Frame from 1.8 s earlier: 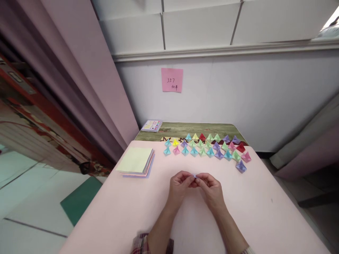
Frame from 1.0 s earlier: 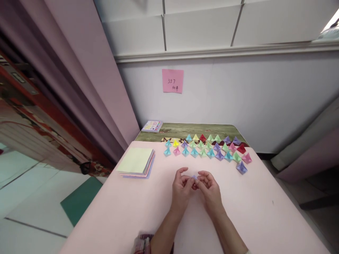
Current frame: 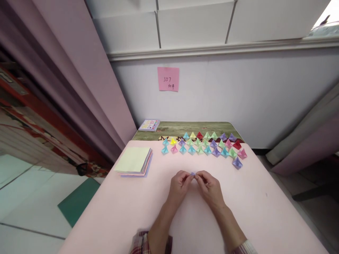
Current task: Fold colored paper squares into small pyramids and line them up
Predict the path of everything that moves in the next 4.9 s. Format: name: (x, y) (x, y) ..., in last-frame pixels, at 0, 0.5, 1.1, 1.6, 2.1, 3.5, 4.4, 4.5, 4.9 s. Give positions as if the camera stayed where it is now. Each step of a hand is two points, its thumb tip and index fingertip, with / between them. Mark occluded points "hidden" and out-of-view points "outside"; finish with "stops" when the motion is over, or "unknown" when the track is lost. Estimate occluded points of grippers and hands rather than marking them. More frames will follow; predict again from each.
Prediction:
left hand: (192, 176)/(194, 181) (184, 174)/(186, 169) (189, 179)/(193, 173) (185, 177)/(190, 176) (185, 179)/(190, 179) (184, 180)/(190, 181) (189, 180)/(194, 179) stops
right hand: (197, 177)/(195, 179) (201, 175)/(197, 171) (194, 178)/(192, 178) (197, 176)/(197, 178) (197, 177)/(195, 178) (199, 176)/(199, 179) (203, 180)/(196, 181) (202, 180)/(195, 180) (198, 179)/(195, 178)

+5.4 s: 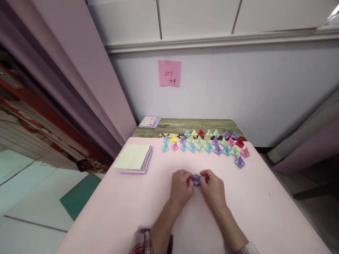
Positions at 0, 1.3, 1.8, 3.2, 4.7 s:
purple paper pyramid: (197, 179) (196, 180) (195, 178) (199, 180) (207, 191)
left hand: (190, 180)/(195, 180) (192, 177)/(195, 181) (190, 180)/(196, 179) (193, 181)/(196, 181) (202, 191)/(203, 194)
right hand: (204, 178)/(201, 176) (201, 180)/(196, 179) (200, 180)/(196, 179) (217, 176)/(214, 172) (211, 186)/(207, 186)

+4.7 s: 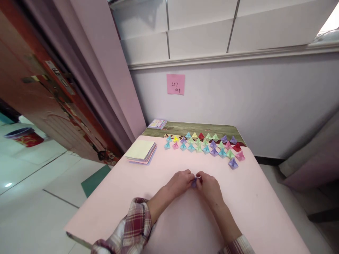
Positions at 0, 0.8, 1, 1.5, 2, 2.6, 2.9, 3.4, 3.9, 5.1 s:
purple paper pyramid: (194, 182) (197, 186) (193, 184) (191, 184) (193, 182) (180, 130) (182, 134) stops
left hand: (191, 182)/(192, 185) (192, 183)/(194, 185) (189, 182)/(191, 184) (184, 171)/(186, 172) (188, 182)/(191, 183) (177, 130)/(175, 129) (180, 131)/(177, 130) (171, 126)/(170, 129) (136, 159)/(137, 156) (141, 162)/(142, 155)
right hand: (200, 179)/(197, 179) (200, 181)/(197, 185) (197, 179)/(196, 181) (211, 171)/(206, 173) (211, 171)/(207, 172) (200, 172)/(197, 173) (198, 171)/(195, 174) (198, 172)/(196, 174) (198, 175)/(197, 176) (198, 177)/(197, 178)

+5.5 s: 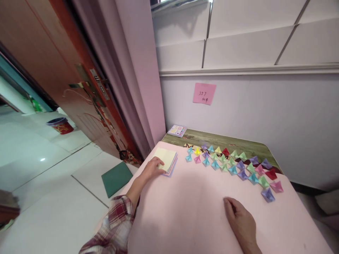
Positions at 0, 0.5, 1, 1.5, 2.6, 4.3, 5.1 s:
pale yellow paper square: (165, 159) (164, 157) (164, 157) (164, 158) (212, 195) (211, 188) (212, 188)
left hand: (165, 172)/(164, 166) (164, 164)/(162, 167) (165, 164)/(160, 166) (164, 167)/(162, 166) (195, 193)/(202, 192) unknown
right hand: (227, 201)/(225, 201) (228, 201)/(225, 201) (228, 202)/(225, 201) (228, 202)/(225, 202) (227, 206)/(221, 196) (222, 188)/(226, 185) (224, 189)/(226, 199)

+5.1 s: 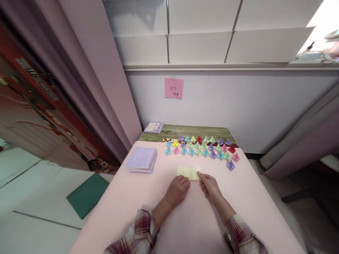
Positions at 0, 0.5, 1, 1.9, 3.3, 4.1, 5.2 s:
pale yellow paper square: (189, 174) (195, 167) (189, 175) (189, 173) (196, 179) (195, 184) (197, 184)
right hand: (199, 172)/(202, 180) (200, 175)/(202, 182) (200, 179)/(200, 177) (199, 179)/(199, 181) (199, 178)/(198, 181) (197, 181)/(198, 186) (200, 180)/(199, 187)

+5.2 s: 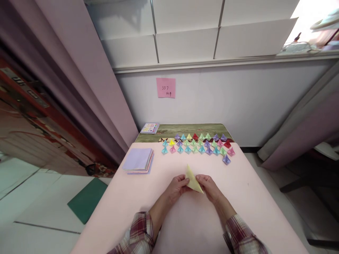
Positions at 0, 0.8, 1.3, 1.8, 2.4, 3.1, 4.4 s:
left hand: (190, 179)/(192, 179) (190, 181)/(191, 180) (190, 182)/(191, 182) (190, 183)/(191, 182) (191, 181)/(189, 183) (190, 180)/(192, 181) (185, 180)/(188, 172)
right hand: (196, 177)/(194, 184) (195, 179)/(192, 181) (195, 179)/(193, 183) (195, 180)/(193, 182) (191, 183)/(191, 185) (192, 178)/(192, 182) (197, 181)/(192, 173)

